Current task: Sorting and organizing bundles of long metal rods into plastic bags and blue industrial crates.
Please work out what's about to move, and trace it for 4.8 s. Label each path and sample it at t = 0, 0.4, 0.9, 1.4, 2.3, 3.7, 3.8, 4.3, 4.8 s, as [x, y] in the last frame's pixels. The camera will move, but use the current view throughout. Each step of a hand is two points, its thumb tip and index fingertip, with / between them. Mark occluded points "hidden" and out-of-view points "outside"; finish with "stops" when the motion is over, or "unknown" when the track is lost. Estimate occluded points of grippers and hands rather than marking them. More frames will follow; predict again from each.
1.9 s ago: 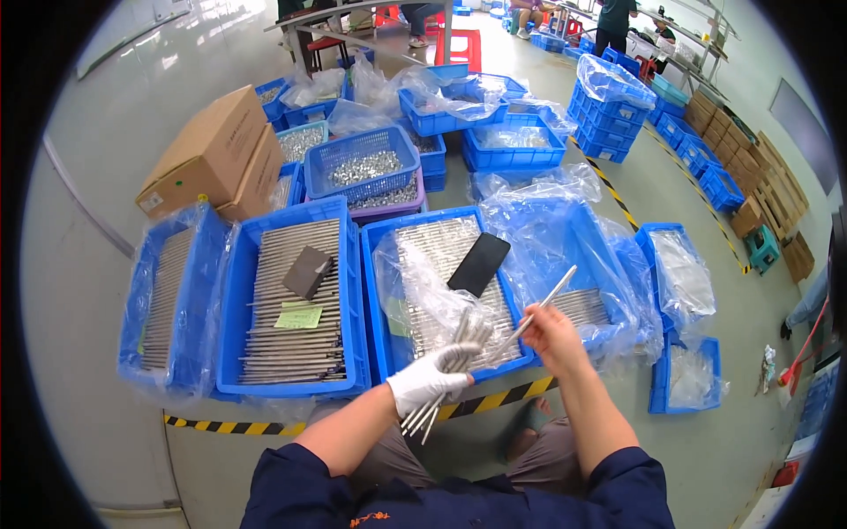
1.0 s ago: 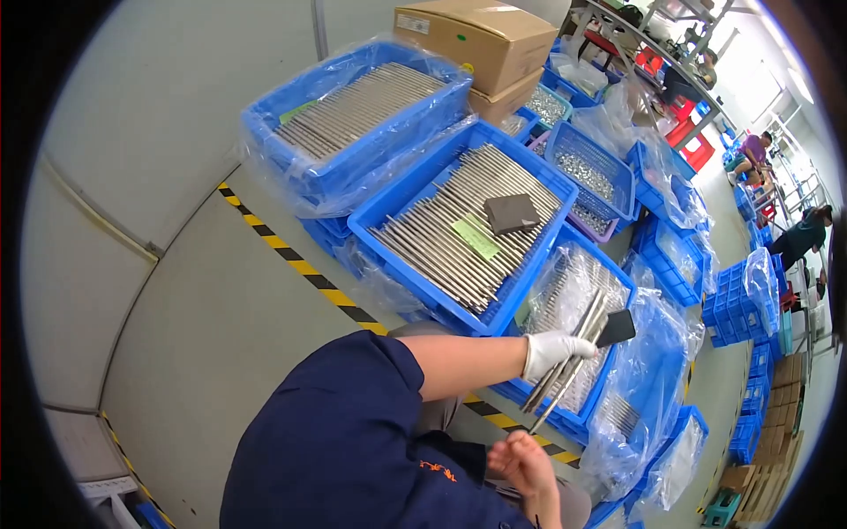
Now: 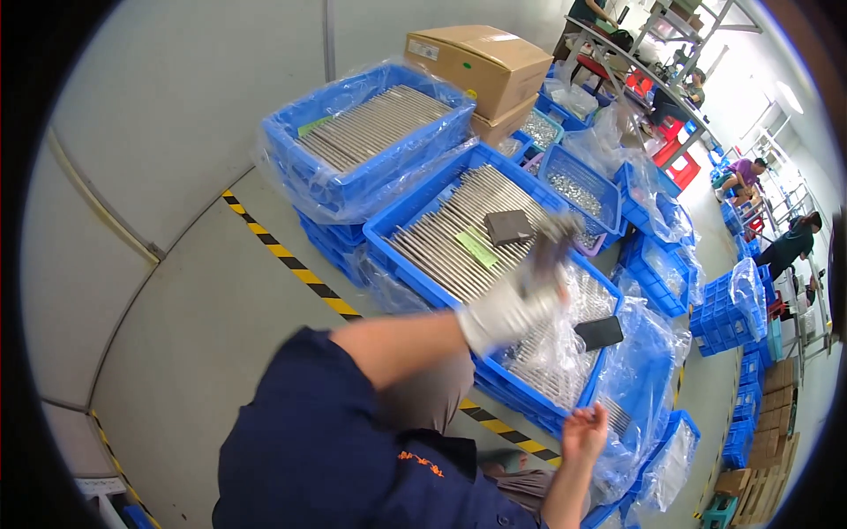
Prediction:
bundle of metal rods: [543, 264] [297, 110] [324, 154] [319, 155] hidden hidden hidden hidden hidden
bundle of metal rods: [614, 413] [614, 413] [614, 413] [614, 413] [614, 413] [614, 413] [614, 413] [609, 406] [605, 397]
left hand: [569, 297]/[566, 285] [302, 109]/[309, 106] [316, 147]/[330, 149] [320, 144]/[342, 137] [322, 109]/[313, 110] [629, 398]/[631, 387] [607, 403]/[610, 392] [590, 391]/[599, 385] [591, 383]/[594, 380]
right hand: [605, 407]/[598, 407] [638, 456]/[634, 453] [635, 457]/[630, 455] [634, 454]/[629, 452] [630, 461]/[625, 458] [612, 442]/[604, 440] [614, 451]/[607, 449] [620, 458]/[612, 458] [620, 445]/[611, 445]

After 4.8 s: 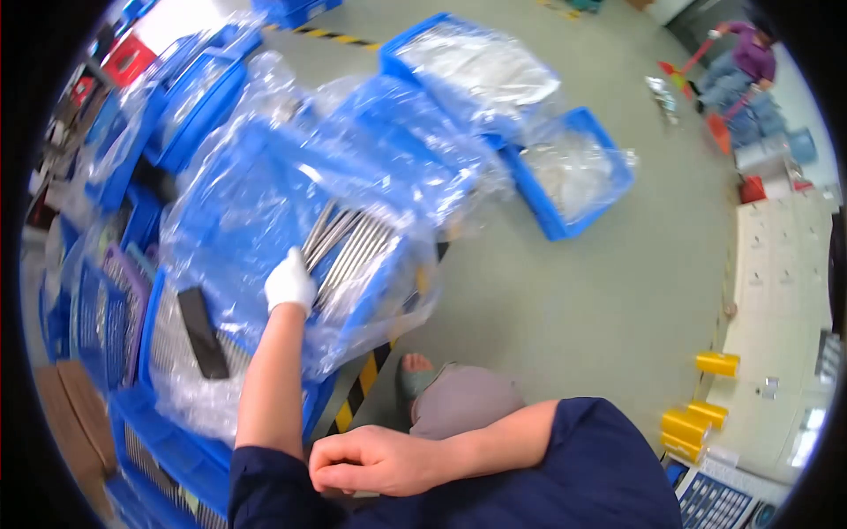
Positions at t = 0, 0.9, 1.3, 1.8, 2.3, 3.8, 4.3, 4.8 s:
bundle of metal rods: [324, 241] [194, 352] [189, 482] [202, 459] [216, 443] [207, 456] [208, 454] [216, 455]
single metal rod: hidden hidden hidden [238, 434] [252, 434] [251, 453] [251, 429] [244, 418]
left hand: [303, 270]/[300, 261] [209, 368]/[221, 368] [223, 488]/[225, 471] [247, 479]/[249, 465] [261, 469]/[263, 454] [253, 484]/[257, 466] [254, 479]/[253, 462] [253, 471]/[254, 455]
right hand: [323, 479]/[326, 486] [308, 414]/[283, 399] [271, 453]/[259, 441] [226, 376]/[212, 358] [230, 387]/[217, 358] [237, 416]/[228, 401] [256, 457]/[251, 446] [257, 446]/[260, 440]

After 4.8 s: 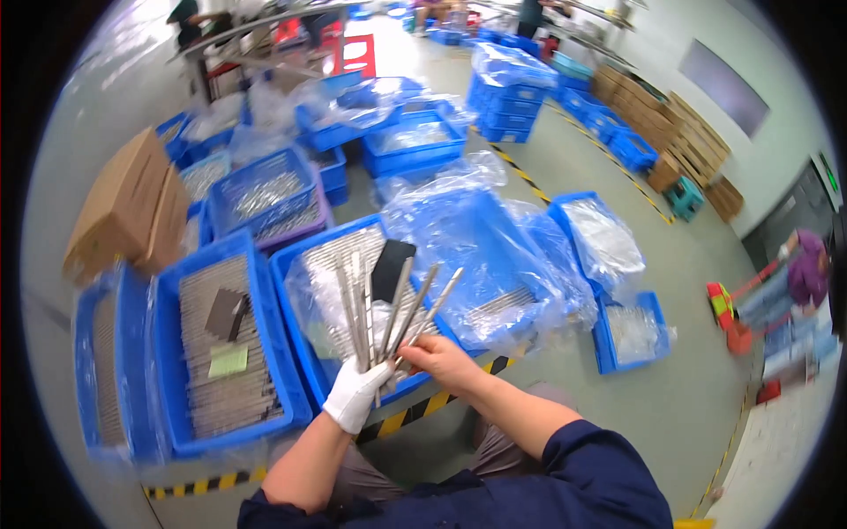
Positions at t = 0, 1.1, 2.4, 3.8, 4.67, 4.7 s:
bundle of metal rods: [369, 328] [339, 317] [372, 332] [365, 327] [380, 343] [387, 340]
single metal rod: [426, 321] [376, 364] hidden hidden hidden hidden
single metal rod: hidden [398, 296] [437, 338] [383, 377] hidden hidden
left hand: [393, 361]/[397, 353] [368, 343]/[373, 338] [397, 372]/[398, 362] [387, 357]/[387, 344] [403, 374]/[406, 365] [407, 372]/[410, 363]
right hand: [402, 350]/[397, 353] [413, 443]/[408, 440] [486, 298]/[476, 293] [396, 444]/[391, 448] [450, 331]/[444, 322] [444, 337]/[438, 328]

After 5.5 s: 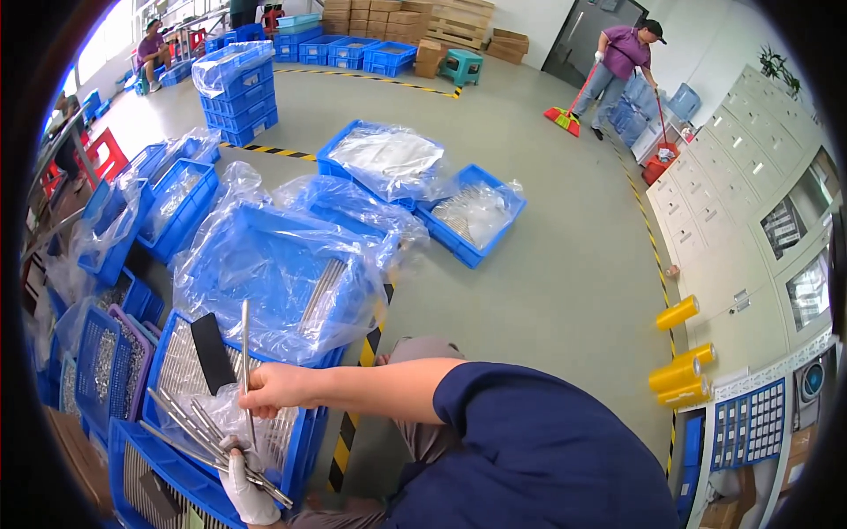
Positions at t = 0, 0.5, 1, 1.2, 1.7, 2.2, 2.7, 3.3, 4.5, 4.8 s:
bundle of metal rods: [220, 452] [223, 453] [216, 457] [231, 444] [273, 431] [264, 433] [263, 425] [250, 427] [229, 439] [237, 445]
single metal rod: [247, 374] [256, 459] hidden hidden hidden hidden hidden hidden hidden hidden
single metal rod: hidden hidden hidden hidden [273, 413] [268, 412] [276, 407] [258, 383] [258, 406] [265, 441]
left hand: [232, 450]/[232, 439] [240, 454]/[232, 438] [225, 454]/[212, 433] [242, 452]/[243, 434] [284, 440]/[289, 434] [276, 441]/[283, 437] [284, 432]/[295, 438] [270, 434]/[277, 425] [241, 436]/[236, 422] [247, 439]/[243, 424]
right hand: [239, 399]/[246, 405] [269, 481]/[280, 486] [277, 486]/[281, 486] [239, 408]/[243, 412] [243, 359]/[244, 364] [249, 358]/[249, 362] [270, 395]/[268, 393] [254, 387]/[252, 388] [252, 412]/[261, 423] [261, 442]/[272, 453]

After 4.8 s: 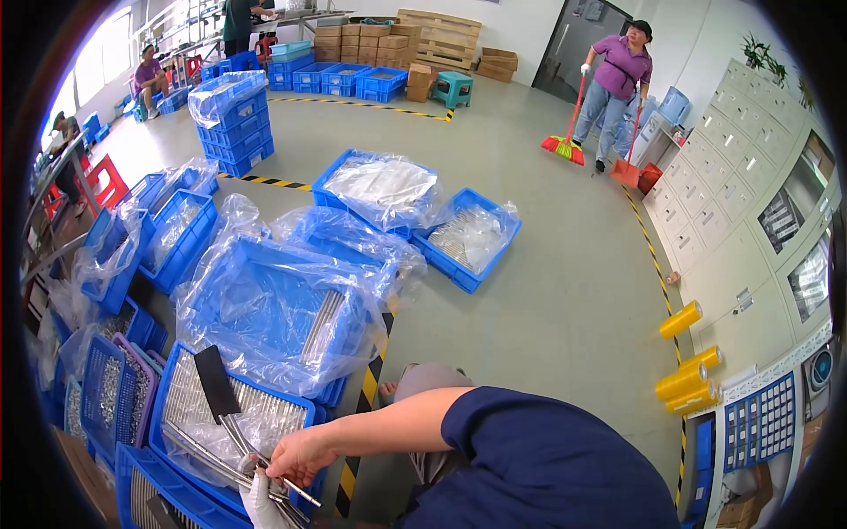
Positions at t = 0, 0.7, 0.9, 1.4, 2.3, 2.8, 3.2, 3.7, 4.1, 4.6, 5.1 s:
bundle of metal rods: [244, 473] [223, 476] [245, 472] [285, 460] [284, 464] [279, 469] [275, 472] [242, 480] [252, 480] [239, 483] [295, 473]
single metal rod: hidden hidden hidden [279, 443] [276, 447] [267, 443] [263, 423] [264, 429] [269, 478] hidden hidden
single metal rod: hidden hidden hidden [259, 436] [254, 439] [247, 441] [243, 445] [196, 471] [205, 470] [196, 476] [284, 448]
left hand: [254, 467]/[250, 453] [234, 474]/[220, 457] [256, 477]/[262, 471] [297, 472]/[313, 478] [294, 470]/[309, 476] [286, 471]/[301, 475] [276, 472]/[293, 475] [249, 473]/[240, 462] [254, 472]/[245, 457] [241, 477]/[225, 461] [322, 484]/[324, 480]
right hand: [268, 471]/[278, 481] [299, 512]/[302, 512] [254, 451]/[261, 456] [249, 394]/[250, 398] [253, 402]/[250, 400] [264, 447]/[263, 445] [256, 425]/[260, 426] [258, 440]/[268, 448] [278, 495]/[288, 500] [290, 511]/[293, 513] [246, 386]/[248, 390]

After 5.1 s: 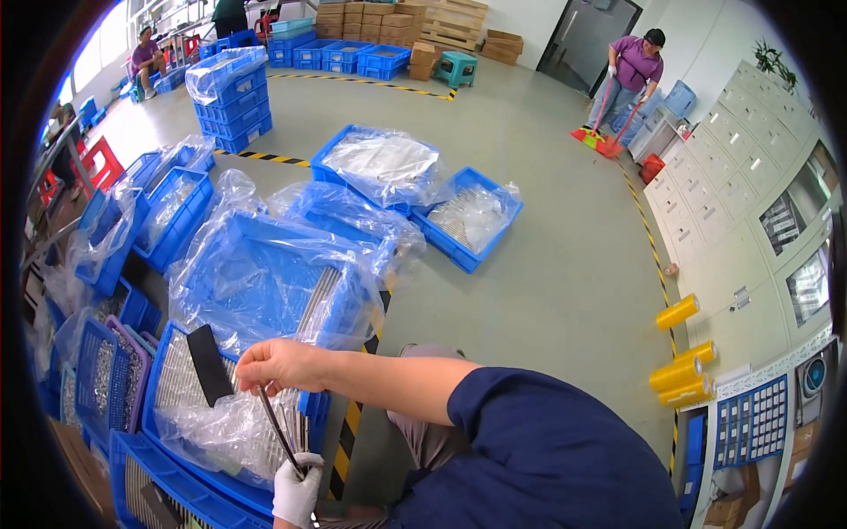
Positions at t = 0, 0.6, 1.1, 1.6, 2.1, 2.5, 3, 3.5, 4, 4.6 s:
bundle of metal rods: [290, 456] [290, 457] [290, 457] [291, 478] [246, 466] [260, 445] [219, 460] [209, 462] [212, 446] [210, 440]
single metal rod: [278, 431] [278, 437] [278, 437] [258, 417] [277, 437] [312, 445] [240, 451] hidden hidden hidden
left hand: [317, 468]/[319, 464] [313, 467]/[314, 462] [310, 465]/[311, 461] [300, 462]/[294, 452] [247, 454]/[241, 435] [261, 427]/[273, 419] [198, 439]/[209, 439] [180, 455]/[182, 451] [185, 449]/[194, 445] [200, 444]/[190, 440]
right hand: [239, 366]/[241, 371] [248, 391]/[246, 390] [254, 395]/[254, 393] [257, 429]/[261, 430] [257, 421]/[264, 439] [268, 427]/[280, 448] [314, 471]/[317, 479] [291, 417]/[284, 416] [256, 397]/[258, 418] [239, 407]/[238, 429]

